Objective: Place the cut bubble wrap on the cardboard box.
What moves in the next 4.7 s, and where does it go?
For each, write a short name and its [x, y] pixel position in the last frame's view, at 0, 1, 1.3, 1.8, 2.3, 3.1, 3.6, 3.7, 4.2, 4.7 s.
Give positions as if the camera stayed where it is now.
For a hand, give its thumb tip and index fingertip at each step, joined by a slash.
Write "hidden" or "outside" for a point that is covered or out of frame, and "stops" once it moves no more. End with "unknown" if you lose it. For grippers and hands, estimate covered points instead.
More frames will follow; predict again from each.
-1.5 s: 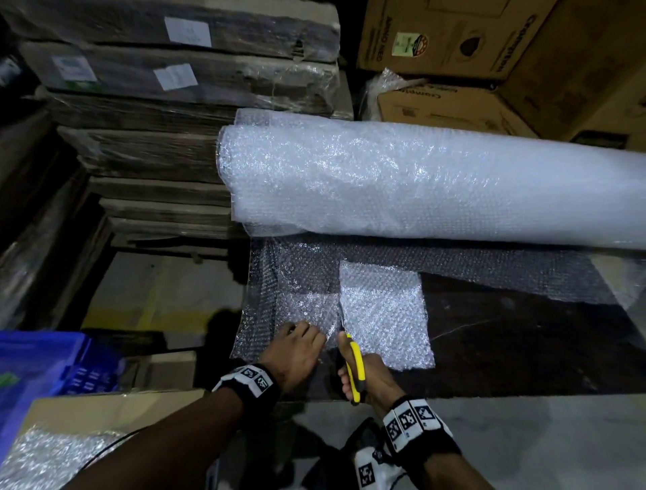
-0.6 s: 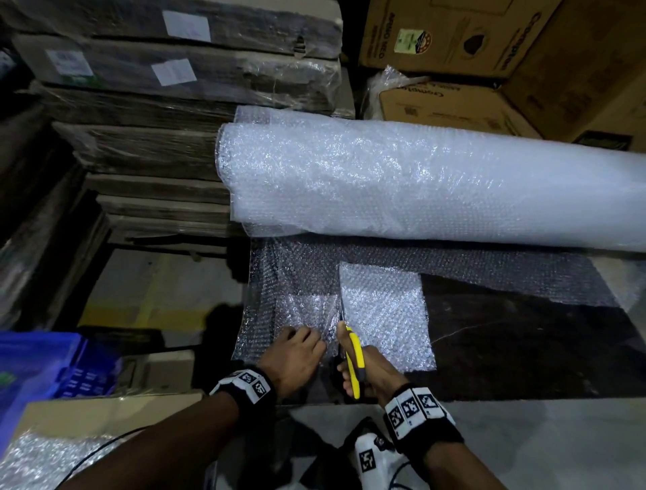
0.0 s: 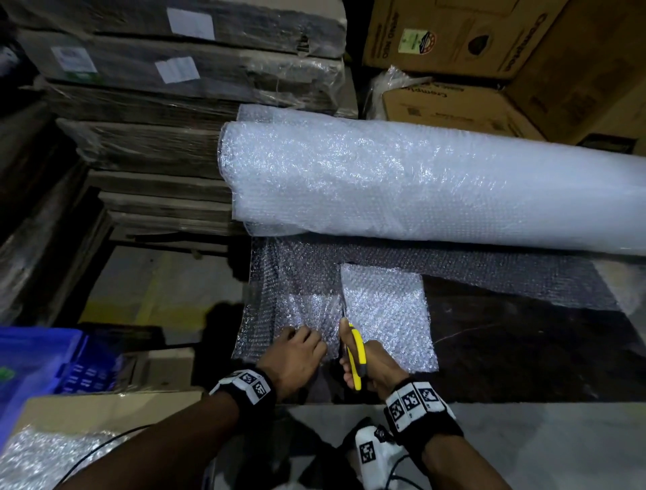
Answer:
yellow-handled scissors: [351, 343] [356, 340] [352, 332] [353, 330] [357, 323] [358, 315] [360, 317] [362, 317] [365, 314] [359, 304]
left hand: [313, 360]/[311, 354] [316, 369]/[323, 344] [323, 357]/[330, 334] [321, 357]/[328, 334] [326, 355]/[328, 336] [330, 337]/[327, 326] [319, 350]/[321, 340] [326, 351]/[326, 345] [322, 383]/[351, 356] [332, 378]/[351, 355]
right hand: [337, 320]/[341, 360] [342, 313]/[344, 356] [336, 309]/[341, 347] [341, 306]/[342, 346] [340, 299]/[350, 339] [346, 290]/[350, 328] [347, 295]/[351, 336] [350, 292]/[354, 333] [351, 289]/[357, 330] [344, 280]/[347, 320]

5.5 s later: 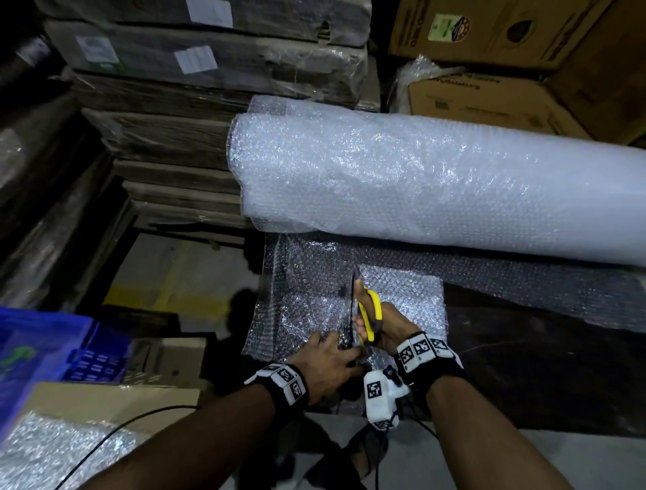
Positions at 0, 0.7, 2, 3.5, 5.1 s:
yellow-handled scissors: [366, 304] [391, 332] [446, 296] [424, 285] [400, 295]
cut bubble wrap square: [402, 319] [402, 319] [400, 326] [399, 342] [403, 338]
left hand: [336, 384]/[365, 360] [346, 383]/[363, 363] [405, 345]/[395, 301] [422, 365]/[400, 347] [438, 365]/[424, 368]
right hand: [352, 281]/[349, 305] [381, 302]/[375, 350] [421, 297]/[435, 317] [414, 258]/[411, 304] [395, 272]/[381, 323]

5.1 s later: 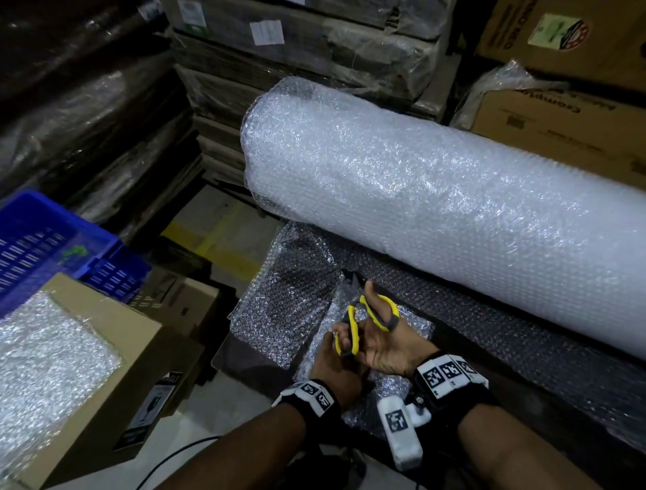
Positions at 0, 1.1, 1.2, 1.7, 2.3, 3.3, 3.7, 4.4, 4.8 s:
yellow-handled scissors: [363, 310] [356, 318] [357, 317] [362, 307] [387, 322] [422, 308] [415, 300] [402, 298] [394, 299]
cut bubble wrap square: [367, 356] [367, 356] [367, 356] [367, 356] [357, 361] [327, 358] [323, 362] [322, 364] [324, 367]
left hand: [383, 396]/[373, 394] [358, 399]/[343, 375] [357, 415]/[343, 377] [368, 379]/[367, 352] [375, 382]/[374, 343] [383, 381]/[380, 330] [377, 380]/[373, 337] [378, 391]/[372, 344] [373, 404]/[370, 352]
right hand: [365, 285]/[334, 330] [346, 293]/[357, 320] [350, 291]/[358, 321] [362, 278]/[345, 314] [375, 292]/[383, 331] [404, 322]/[439, 327] [393, 310]/[425, 319] [384, 314]/[411, 315] [376, 311]/[408, 316]

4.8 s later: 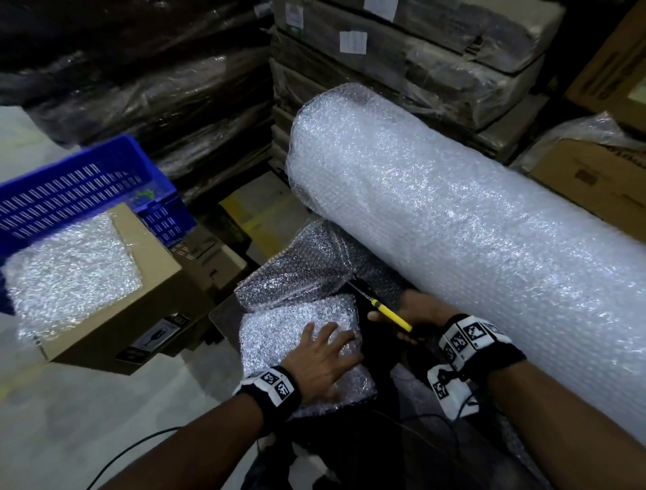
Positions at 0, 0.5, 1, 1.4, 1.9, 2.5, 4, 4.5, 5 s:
yellow-handled scissors: [385, 310] [407, 352] [435, 410] [433, 438] [428, 446] [434, 453] stops
cut bubble wrap square: [305, 356] [310, 356] [320, 360] [317, 369] [316, 368] [317, 369] [322, 375] [322, 369] [319, 364]
large bubble wrap roll: [470, 241] [470, 241] [470, 241] [470, 241] [470, 241] [544, 282] [581, 278] [603, 285] [564, 268]
left hand: [336, 406]/[351, 356] [345, 408]/[343, 366] [365, 400]/[359, 352] [360, 400]/[362, 355] [335, 388]/[343, 347] [281, 314]/[286, 289] [342, 353]/[341, 340] [356, 363]/[340, 342] [312, 294]/[318, 269]
right hand: [365, 316]/[398, 335] [392, 363]/[419, 385] [433, 431]/[449, 436] [435, 467]/[452, 460] [430, 467]/[448, 466] [491, 343]/[525, 272] [617, 387]/outside [612, 384]/outside [589, 358]/[640, 270]

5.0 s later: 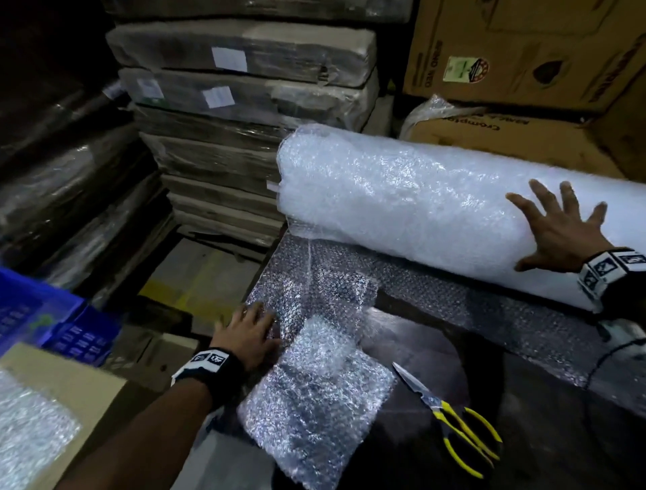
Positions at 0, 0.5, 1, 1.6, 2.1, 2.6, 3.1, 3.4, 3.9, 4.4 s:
large bubble wrap roll: [464, 215] [437, 203] [421, 198] [397, 188] [396, 188] [416, 197] stops
left hand: [281, 335]/[276, 308] [248, 320]/[237, 304] [261, 328]/[260, 295] [249, 314]/[248, 281] [269, 330]/[270, 298] [271, 338]/[273, 305] [272, 338]/[274, 306] stops
right hand: [512, 274]/[510, 195] [483, 260]/[480, 187] [454, 253]/[449, 183] [422, 239]/[417, 171] [421, 229]/[425, 167] [413, 215]/[423, 171] [423, 227]/[431, 186] [424, 232]/[432, 190] [408, 277]/[415, 244] [449, 427]/[453, 422]

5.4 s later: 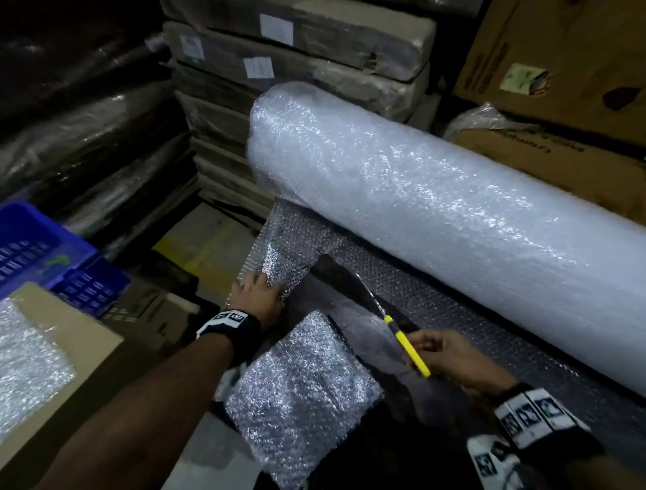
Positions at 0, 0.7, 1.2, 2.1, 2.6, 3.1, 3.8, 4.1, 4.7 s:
yellow-handled scissors: [398, 332] [362, 281] [357, 274] [349, 264] [352, 263] [346, 259] [340, 255] [338, 254] [333, 253]
left hand: [284, 301]/[283, 281] [298, 274]/[295, 266] [292, 263]/[290, 260] [292, 272]/[292, 261] [297, 267]/[298, 255] [300, 271]/[298, 259] [301, 279]/[295, 270] stops
right hand: [401, 362]/[401, 355] [362, 270]/[361, 302] [355, 266]/[357, 297] [345, 256]/[350, 281] [340, 259]/[355, 276] [335, 254]/[349, 273] [326, 250]/[344, 269] [324, 249]/[342, 269] [317, 248]/[338, 267]

